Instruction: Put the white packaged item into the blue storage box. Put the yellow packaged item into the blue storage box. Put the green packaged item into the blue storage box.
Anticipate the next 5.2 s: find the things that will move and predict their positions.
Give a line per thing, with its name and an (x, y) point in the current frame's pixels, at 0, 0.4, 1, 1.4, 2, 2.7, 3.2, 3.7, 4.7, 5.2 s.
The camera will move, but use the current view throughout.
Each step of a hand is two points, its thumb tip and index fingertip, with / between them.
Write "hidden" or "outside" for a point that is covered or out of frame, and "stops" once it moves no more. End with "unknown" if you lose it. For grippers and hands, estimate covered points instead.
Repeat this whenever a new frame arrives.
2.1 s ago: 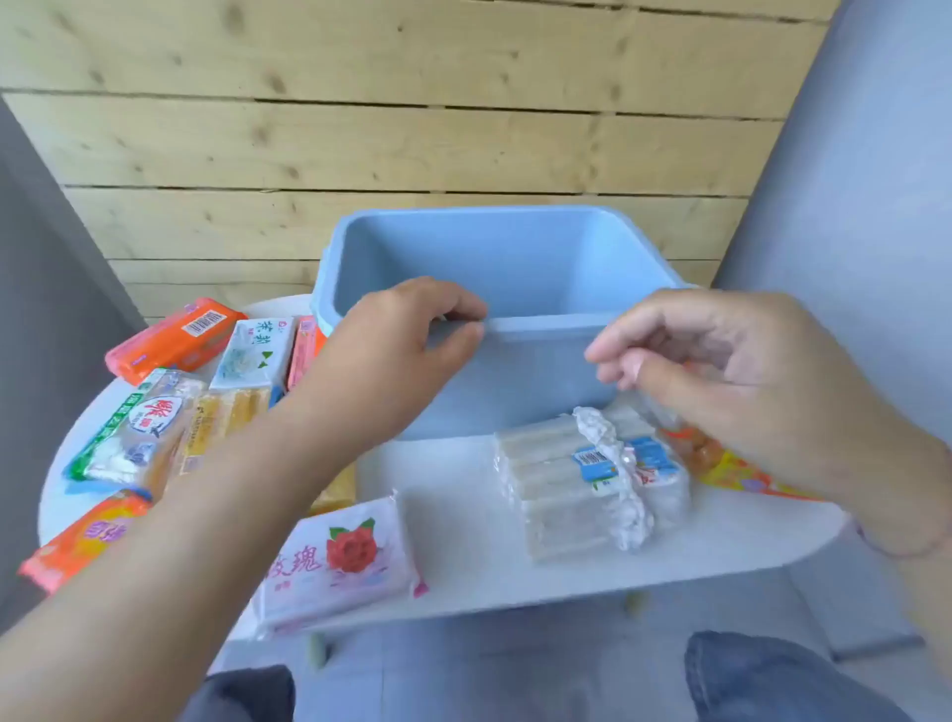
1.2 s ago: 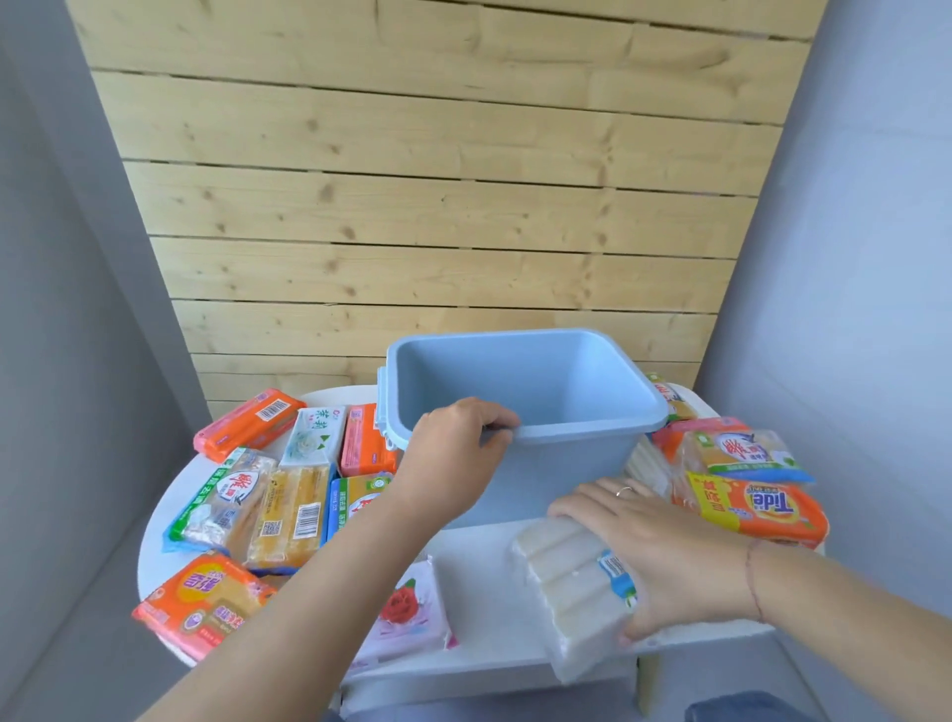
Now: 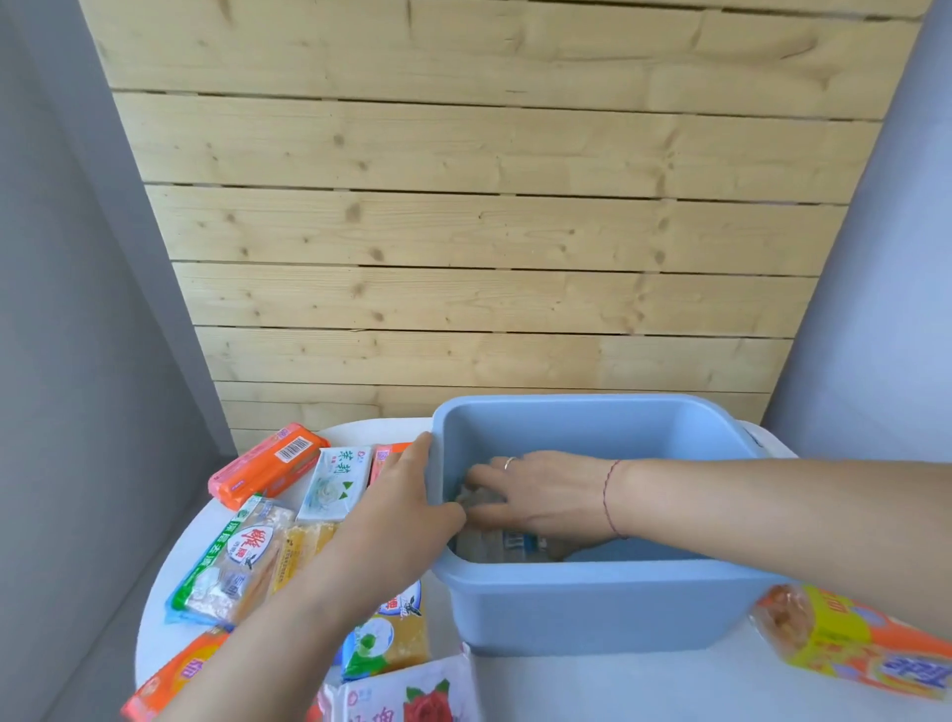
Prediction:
clear multipack of white soap bars: (498, 536) (542, 527) (515, 518) stops
yellow and orange Tide soap pack: (863, 643) (863, 643) (895, 638) (928, 661) (649, 484) (597, 509) (603, 510) (609, 511) (618, 526) (595, 506)
green and blue labelled soap multipack: (870, 530) (870, 530) (870, 530) (870, 530) (870, 530) (855, 542) (845, 550) (903, 485) (660, 516) (664, 513)
orange soap bar with barcode: (801, 488) (801, 488) (801, 488) (801, 488) (801, 488) (801, 488) (801, 488) (801, 488) (809, 502) (813, 509)
left hand: (453, 502)/(452, 433) (533, 526)/(546, 521) (673, 499)/(638, 529) (691, 493)/(655, 522) (538, 461)/(542, 437) (603, 563)/(615, 549) unknown
right hand: (535, 527)/(454, 507) (644, 409)/(640, 396) (867, 658)/(829, 564) (876, 673)/(843, 577) (597, 483)/(643, 434) (608, 501)/(598, 505) (862, 602)/(784, 492) (880, 496)/(918, 449) (647, 508)/(670, 508) (823, 473)/(784, 428)

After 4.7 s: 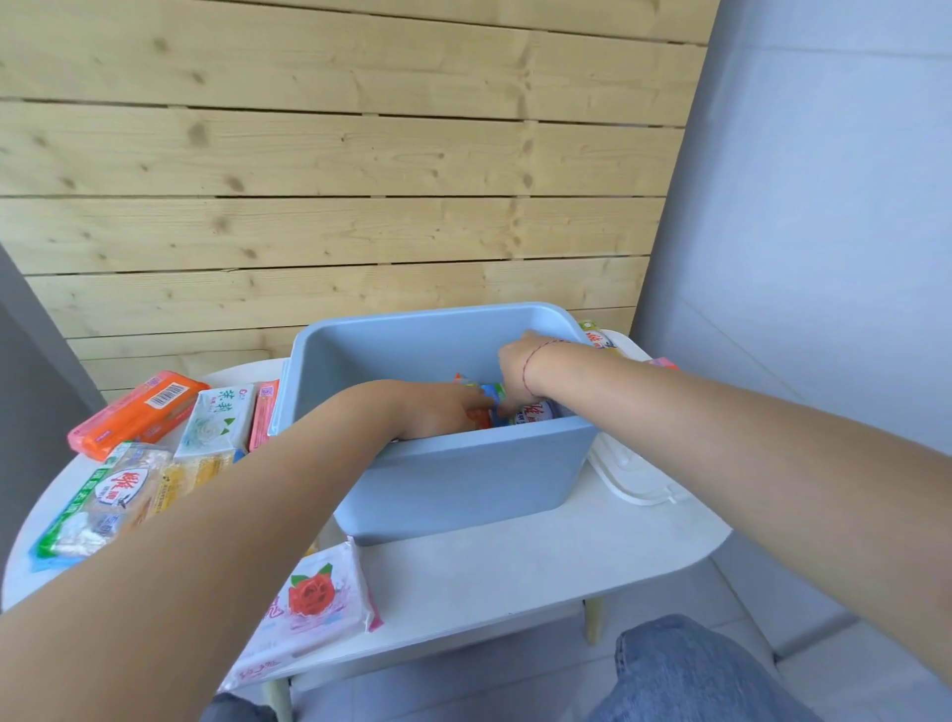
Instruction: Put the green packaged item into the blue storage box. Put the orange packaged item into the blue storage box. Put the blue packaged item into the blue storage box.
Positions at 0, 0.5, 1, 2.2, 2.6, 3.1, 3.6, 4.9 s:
yellow and orange Tide soap pack: (479, 417) (454, 405) stops
orange soap bar with barcode: (648, 386) (647, 391) (646, 405) (331, 421) (333, 431) (339, 423) (339, 409) (317, 408)
blue-sided yellow soap bar: (598, 338) (598, 338) (598, 338) (598, 338) (598, 338) (581, 336) (477, 298) (369, 394)
right hand: (509, 402)/(529, 401) (652, 359)/(627, 327) (645, 430)/(653, 383) (404, 317)/(389, 327) (599, 324)/(604, 328) (574, 354)/(600, 331) (454, 284)/(454, 307) (359, 416)/(387, 429)

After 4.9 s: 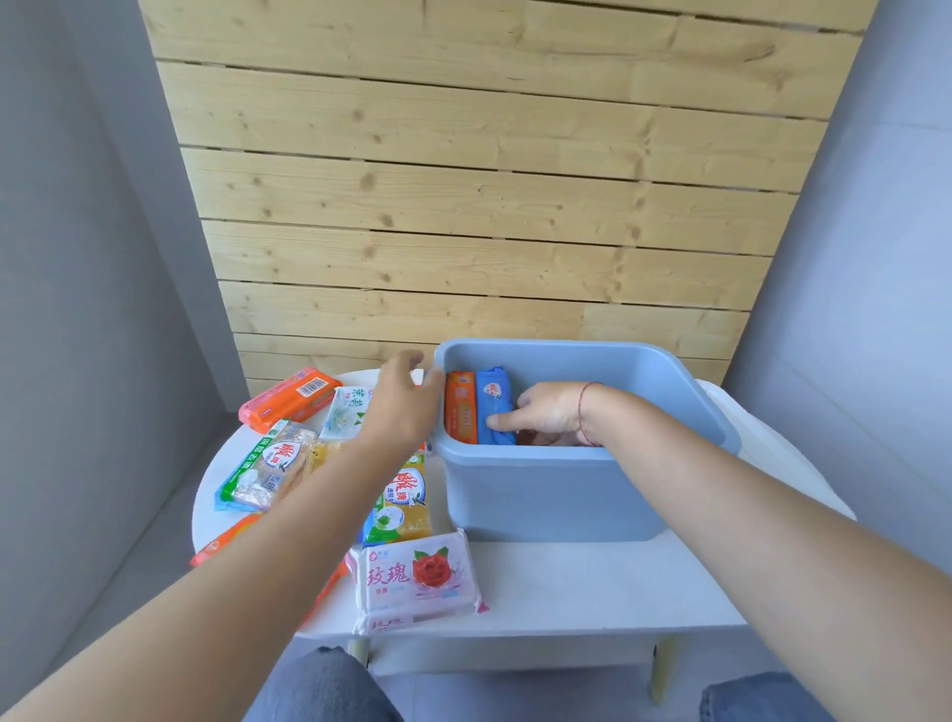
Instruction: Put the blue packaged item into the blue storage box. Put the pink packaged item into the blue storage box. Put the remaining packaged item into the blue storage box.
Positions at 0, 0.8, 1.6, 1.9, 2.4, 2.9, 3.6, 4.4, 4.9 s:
pale pink rose soap pack: (416, 579) (447, 568) (554, 391) (524, 403) (538, 408) (537, 404) (536, 410) (561, 423) (546, 421)
pink-edged orange soap pack: (238, 543) (238, 543) (238, 543) (238, 543) (238, 543) (291, 599) (579, 339) (597, 398) (589, 392)
left hand: (434, 362)/(428, 351) (476, 603)/(450, 524) (487, 381)/(500, 383) (468, 405)/(490, 408) (339, 520)/(286, 473) (258, 588)/(332, 524) (578, 301)/(562, 334) (550, 411)/(570, 409) (558, 410)/(552, 397)
right hand: (484, 422)/(502, 439) (509, 360)/(548, 400) (535, 367)/(546, 389) (538, 416)/(536, 428) (518, 386)/(538, 419) (510, 390)/(527, 420) (574, 340)/(546, 370) (584, 377)/(559, 386) (577, 358)/(550, 375)

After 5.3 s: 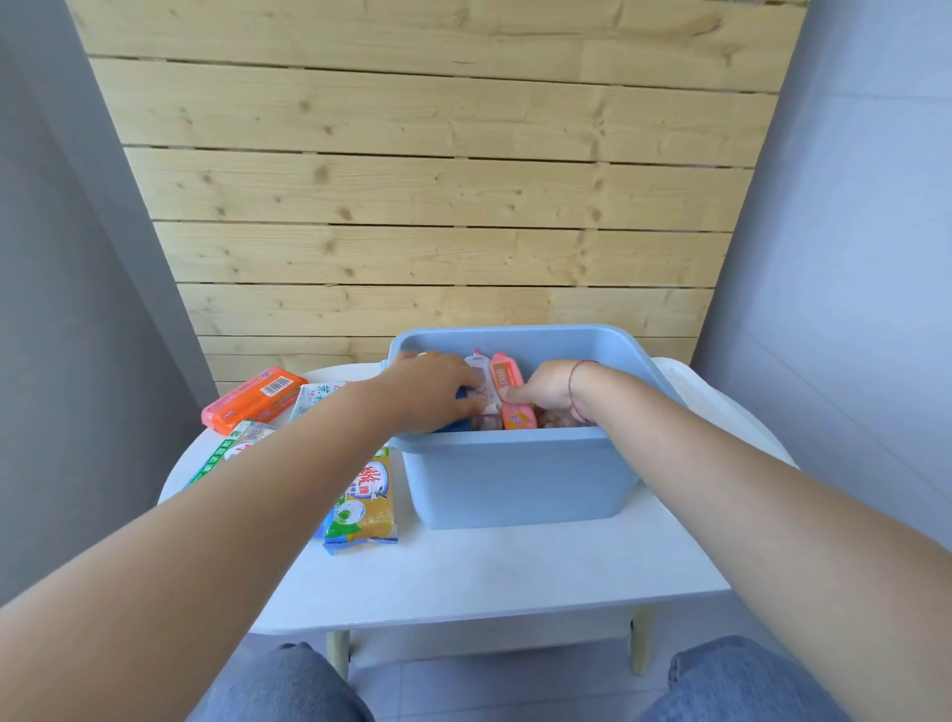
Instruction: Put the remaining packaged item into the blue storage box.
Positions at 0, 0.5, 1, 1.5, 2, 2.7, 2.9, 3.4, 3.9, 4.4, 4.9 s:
yellow soap bar with green label: (361, 502) (361, 502) (359, 505) (333, 505) (509, 338) (545, 389) stops
blue-sided yellow soap bar with barcode: (262, 511) (262, 511) (262, 511) (262, 511) (262, 511) (262, 511) (262, 511) (288, 473) (315, 324) (604, 376) (577, 387)
left hand: (486, 396)/(465, 397) (296, 385)/(313, 379) (375, 554)/(382, 438) (363, 553)/(359, 426) (528, 379)/(495, 259) (539, 389)/(506, 339) (396, 351)/(398, 330) (335, 500)/(277, 468) (381, 343)/(328, 316) (554, 403)/(542, 427) (558, 414)/(548, 402)
right hand: (498, 387)/(503, 411) (505, 377)/(513, 397) (506, 376)/(517, 393) (524, 358)/(527, 386) (546, 289)/(505, 375) (524, 381)/(542, 400) (520, 378)/(549, 390) (540, 351)/(546, 385) (498, 272)/(514, 297) (586, 374)/(600, 366) (571, 389)/(585, 397)

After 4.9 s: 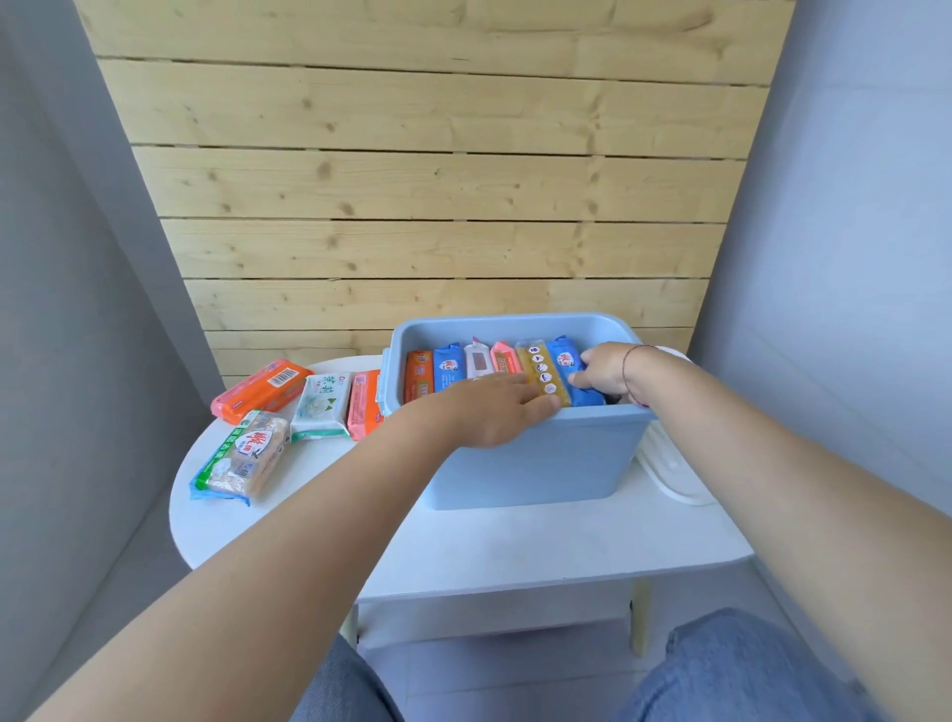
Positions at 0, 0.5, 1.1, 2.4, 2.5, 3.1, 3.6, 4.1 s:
yellow soap bar with green label: (541, 372) (517, 376) stops
clear and green white soap pack: (242, 456) (243, 448) (312, 340) hidden hidden hidden hidden (554, 369)
long orange soap pack: (262, 390) (262, 390) (262, 390) (262, 390) (262, 390) (274, 385) (386, 311) (507, 381)
left hand: (556, 396)/(546, 386) (254, 464)/(200, 452) (317, 361)/(329, 393) (276, 366)/(278, 359) (274, 411)/(266, 397) (273, 404)/(243, 389) (370, 312)/(385, 323) (439, 341)/(462, 384)
right hand: (569, 374)/(583, 382) (531, 338)/(548, 327) (563, 273)/(561, 283) (558, 333)/(557, 334) (508, 327)/(508, 321) (479, 340)/(469, 335) (422, 351)/(396, 266) (505, 378)/(489, 365)

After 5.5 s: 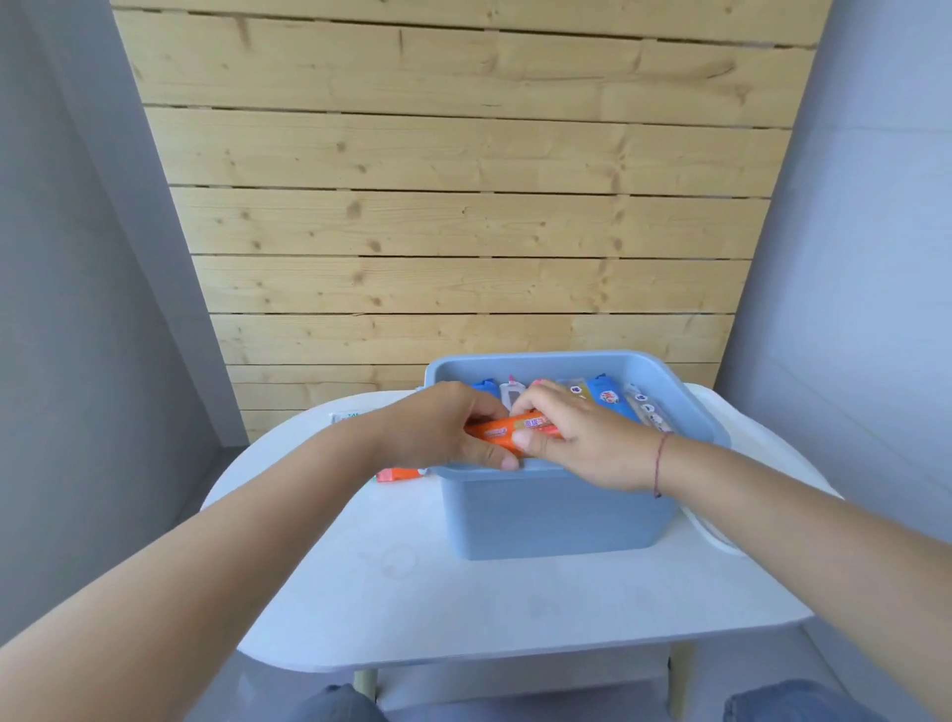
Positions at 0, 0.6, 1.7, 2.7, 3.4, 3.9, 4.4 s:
long orange soap pack: (513, 430) (519, 427) (515, 455) (515, 455) hidden hidden hidden
white and green jasmine soap pack: (345, 417) (345, 417) hidden (343, 445) (586, 305) (627, 427) (635, 436)
left hand: (524, 462)/(503, 452) (514, 437)/(507, 425) (463, 433)/(468, 439) (363, 458)/(336, 431) (596, 341)/(546, 280) (530, 436)/(551, 454) (532, 433)/(556, 454)
right hand: (513, 430)/(510, 428) (548, 443)/(537, 411) (640, 450)/(633, 422) (398, 388)/(398, 382) (569, 301)/(566, 290) (635, 446)/(607, 420) (617, 449)/(609, 439)

